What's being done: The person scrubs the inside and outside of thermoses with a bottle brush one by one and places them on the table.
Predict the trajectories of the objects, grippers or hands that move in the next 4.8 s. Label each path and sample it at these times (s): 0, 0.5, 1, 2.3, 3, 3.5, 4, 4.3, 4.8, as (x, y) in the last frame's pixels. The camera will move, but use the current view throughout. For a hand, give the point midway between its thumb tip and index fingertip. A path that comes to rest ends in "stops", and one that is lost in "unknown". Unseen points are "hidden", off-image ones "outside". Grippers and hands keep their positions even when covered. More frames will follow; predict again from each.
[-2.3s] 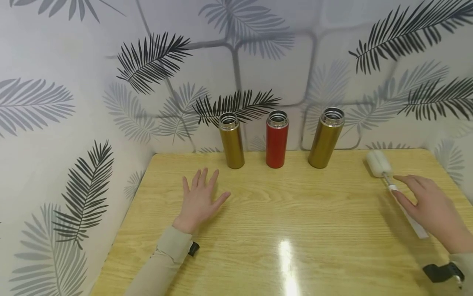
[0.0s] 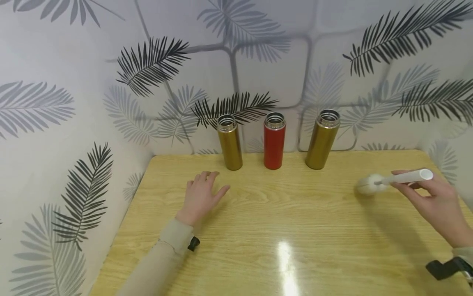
white sponge bottle brush: (393, 179) (382, 182) (365, 179) (358, 171) (366, 169) (370, 166) (373, 163) (369, 159) (370, 142)
gold thermos: (230, 144) (230, 144) (230, 144) (231, 147) (246, 165) (270, 176) (283, 182) stops
left hand: (225, 178) (224, 162) (228, 142) (232, 137) (247, 153) (270, 164) (285, 171) stops
right hand: (382, 178) (375, 178) (362, 172) (362, 160) (370, 157) (373, 155) (376, 150) (375, 144) (378, 129)

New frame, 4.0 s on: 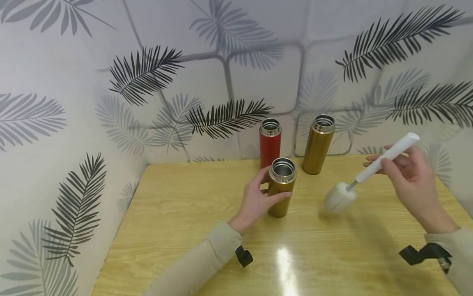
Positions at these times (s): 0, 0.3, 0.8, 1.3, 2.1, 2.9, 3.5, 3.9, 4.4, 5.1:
white sponge bottle brush: (369, 172) (367, 167) (368, 150) (376, 131) (359, 120) (330, 129) (321, 131) (323, 134) (317, 138) (311, 146)
right hand: (372, 155) (370, 148) (372, 134) (389, 114) (379, 103) (341, 109) (326, 116) (336, 111) (323, 121) (314, 132)

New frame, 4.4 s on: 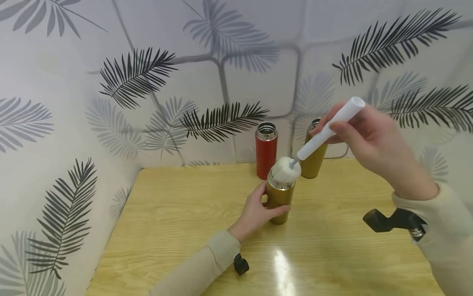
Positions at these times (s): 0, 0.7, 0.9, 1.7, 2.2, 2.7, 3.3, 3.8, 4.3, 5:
white sponge bottle brush: (314, 144) (308, 152) (306, 152) (303, 162) (294, 170) (298, 171) (308, 165) (295, 175) stops
gold thermos: (280, 195) (279, 192) (275, 191) (268, 185) (271, 182) (270, 185) (268, 187) (272, 186) stops
left hand: (282, 189) (282, 185) (277, 184) (271, 184) (276, 179) (273, 184) (270, 185) (274, 185) stops
right hand: (320, 127) (311, 137) (310, 139) (310, 152) (297, 163) (312, 158) (326, 150) (305, 165) (315, 160) (312, 166)

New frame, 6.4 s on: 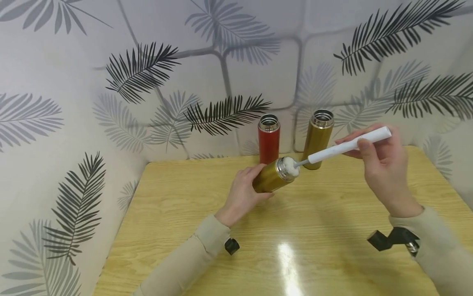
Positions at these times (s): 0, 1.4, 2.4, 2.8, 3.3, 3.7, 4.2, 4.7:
white sponge bottle brush: (327, 153) (361, 136) (337, 137) (338, 147) (343, 150) (343, 150) (341, 137) (343, 137)
gold thermos: (269, 178) (261, 176) (262, 180) (258, 172) (255, 169) (254, 170) (263, 178) (266, 181)
left hand: (269, 178) (259, 175) (264, 178) (259, 172) (256, 168) (257, 169) (265, 175) (266, 178)
right hand: (349, 138) (398, 120) (373, 123) (365, 132) (370, 133) (375, 132) (378, 123) (379, 125)

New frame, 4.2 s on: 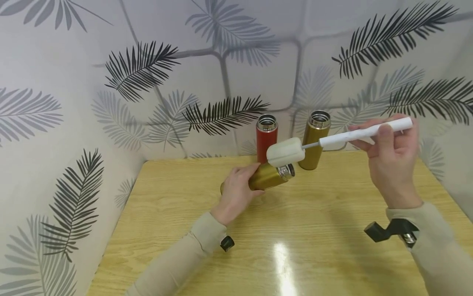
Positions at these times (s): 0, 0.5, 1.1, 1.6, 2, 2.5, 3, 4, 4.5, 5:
white sponge bottle brush: (337, 139) (339, 139) (340, 149) (345, 151) (347, 147) (354, 145) (336, 143) (309, 158) (311, 165) (308, 163)
left hand: (262, 175) (263, 178) (259, 174) (257, 169) (258, 168) (260, 166) (259, 166) (252, 164) (256, 165) (257, 163)
right hand: (373, 125) (374, 127) (372, 135) (376, 135) (382, 134) (391, 136) (373, 140) (332, 166) (329, 172) (320, 172)

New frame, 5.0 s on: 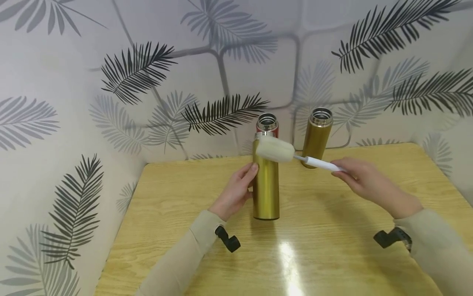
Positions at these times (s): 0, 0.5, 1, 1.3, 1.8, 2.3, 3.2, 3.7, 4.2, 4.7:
white sponge bottle brush: (310, 161) (303, 188) (304, 194) (305, 182) (312, 160) (308, 167) (303, 197) (305, 180) (312, 164) (311, 158)
gold thermos: (266, 177) (256, 168) (251, 163) (258, 170) (262, 180) (263, 174) (250, 160) (259, 170) (264, 178) (266, 180)
left hand: (259, 162) (249, 157) (245, 154) (249, 159) (260, 164) (258, 163) (244, 151) (252, 159) (258, 164) (262, 167)
right hand: (323, 169) (319, 191) (322, 195) (321, 186) (327, 169) (322, 175) (320, 196) (323, 184) (327, 170) (326, 171)

